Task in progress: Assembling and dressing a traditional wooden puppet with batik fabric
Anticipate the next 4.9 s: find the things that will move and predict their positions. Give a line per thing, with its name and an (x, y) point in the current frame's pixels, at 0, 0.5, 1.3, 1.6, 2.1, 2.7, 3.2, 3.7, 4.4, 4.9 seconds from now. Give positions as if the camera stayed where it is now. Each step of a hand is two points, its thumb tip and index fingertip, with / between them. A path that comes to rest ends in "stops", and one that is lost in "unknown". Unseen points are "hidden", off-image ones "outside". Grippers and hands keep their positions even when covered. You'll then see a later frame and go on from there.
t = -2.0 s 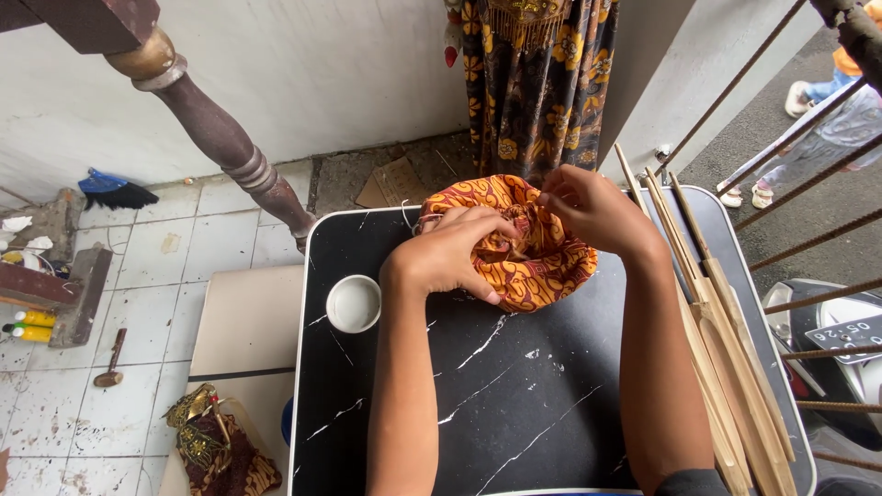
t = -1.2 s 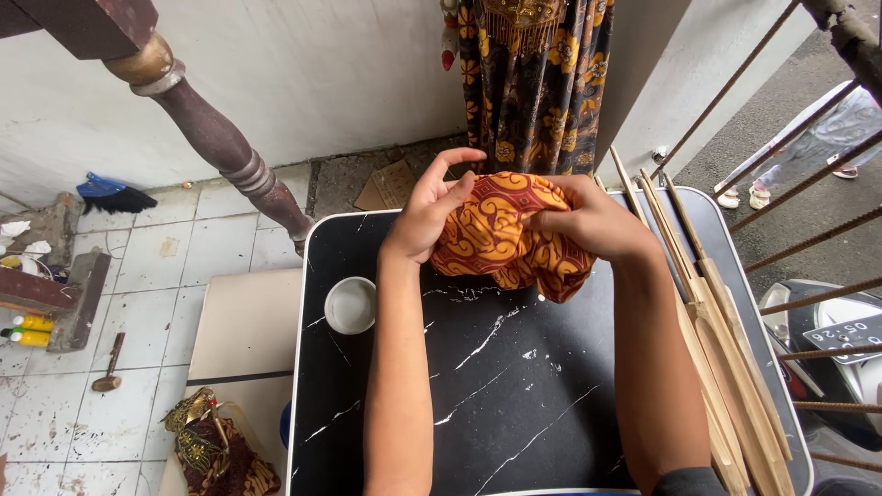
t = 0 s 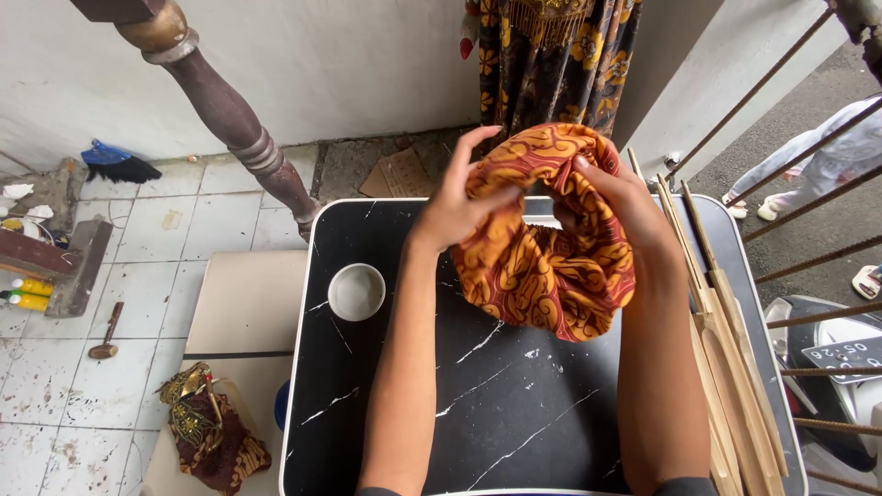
orange and red batik fabric: (543, 234) (533, 235) (539, 231) (530, 232) (547, 248) (543, 250) (547, 245) (538, 255) (532, 275) (529, 281)
left hand: (516, 203)/(499, 131) (475, 152)/(489, 135) (499, 187)/(483, 143) (480, 200)/(475, 153) (539, 229)/(511, 144) (511, 220)/(507, 170) (519, 203)/(506, 150) (499, 230)/(503, 173) (504, 260)/(502, 194) (512, 228)/(501, 200)
right hand: (576, 170)/(572, 141) (573, 157)/(557, 133) (582, 150)/(565, 133) (572, 185)/(566, 139) (577, 180)/(553, 142) (573, 217)/(551, 149) (587, 199)/(562, 144) (577, 210)/(543, 175) (537, 239)/(533, 190) (535, 224)/(532, 198)

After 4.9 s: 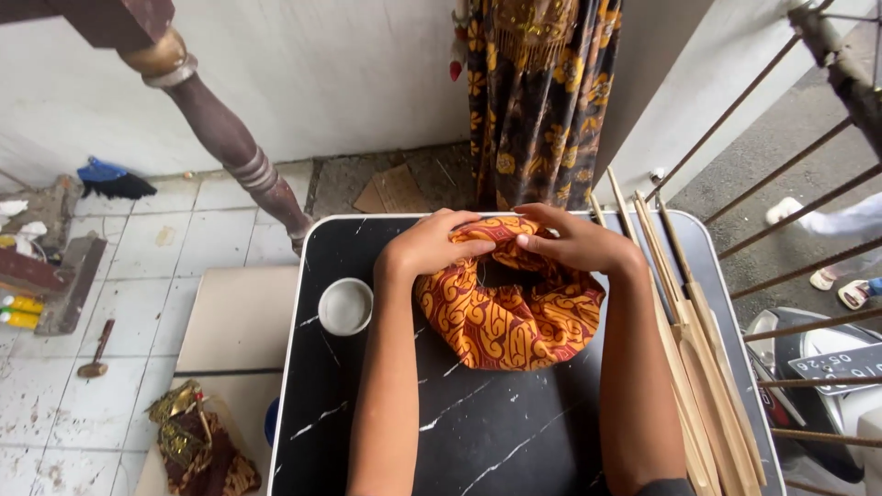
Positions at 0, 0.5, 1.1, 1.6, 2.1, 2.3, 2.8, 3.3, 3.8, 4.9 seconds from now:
left hand: (494, 246)/(485, 219) (501, 195)/(505, 186) (501, 199)/(491, 217) (483, 278)/(484, 208) (475, 265)/(467, 214) (465, 276)/(472, 210) (477, 275)/(478, 251) (472, 269)/(484, 253) (476, 285)/(484, 245) (495, 248)/(497, 231)
right hand: (515, 242)/(514, 217) (533, 201)/(522, 175) (528, 212)/(525, 188) (515, 299)/(499, 294) (502, 290)/(476, 263) (502, 297)/(472, 241) (523, 287)/(508, 276) (506, 275)/(493, 265) (513, 275)/(489, 245) (528, 224)/(521, 211)

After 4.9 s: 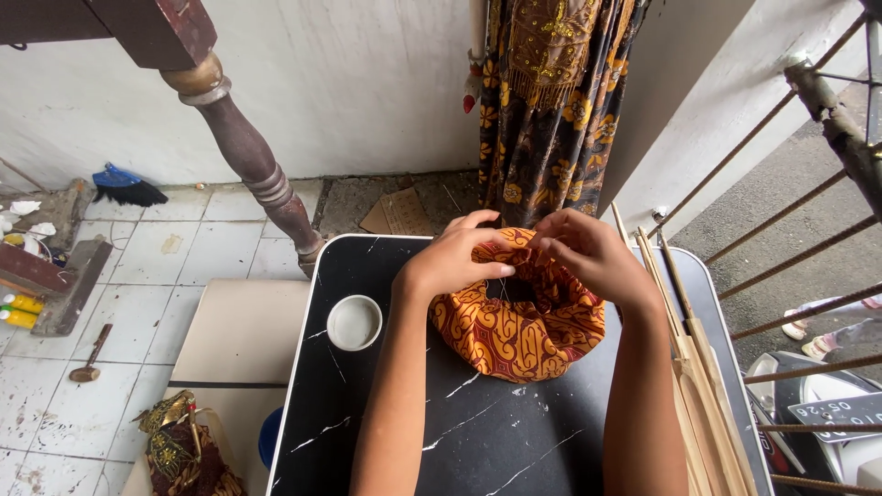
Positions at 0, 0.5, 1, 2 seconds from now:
orange and red batik fabric: (520, 309) (519, 304) (517, 305) (547, 320)
left hand: (506, 269)/(507, 254) (497, 266)/(486, 242) (484, 301)/(481, 252) (569, 171)/(573, 158)
right hand: (538, 248)/(532, 236) (531, 277)/(518, 247) (529, 289)/(513, 260) (650, 186)/(644, 162)

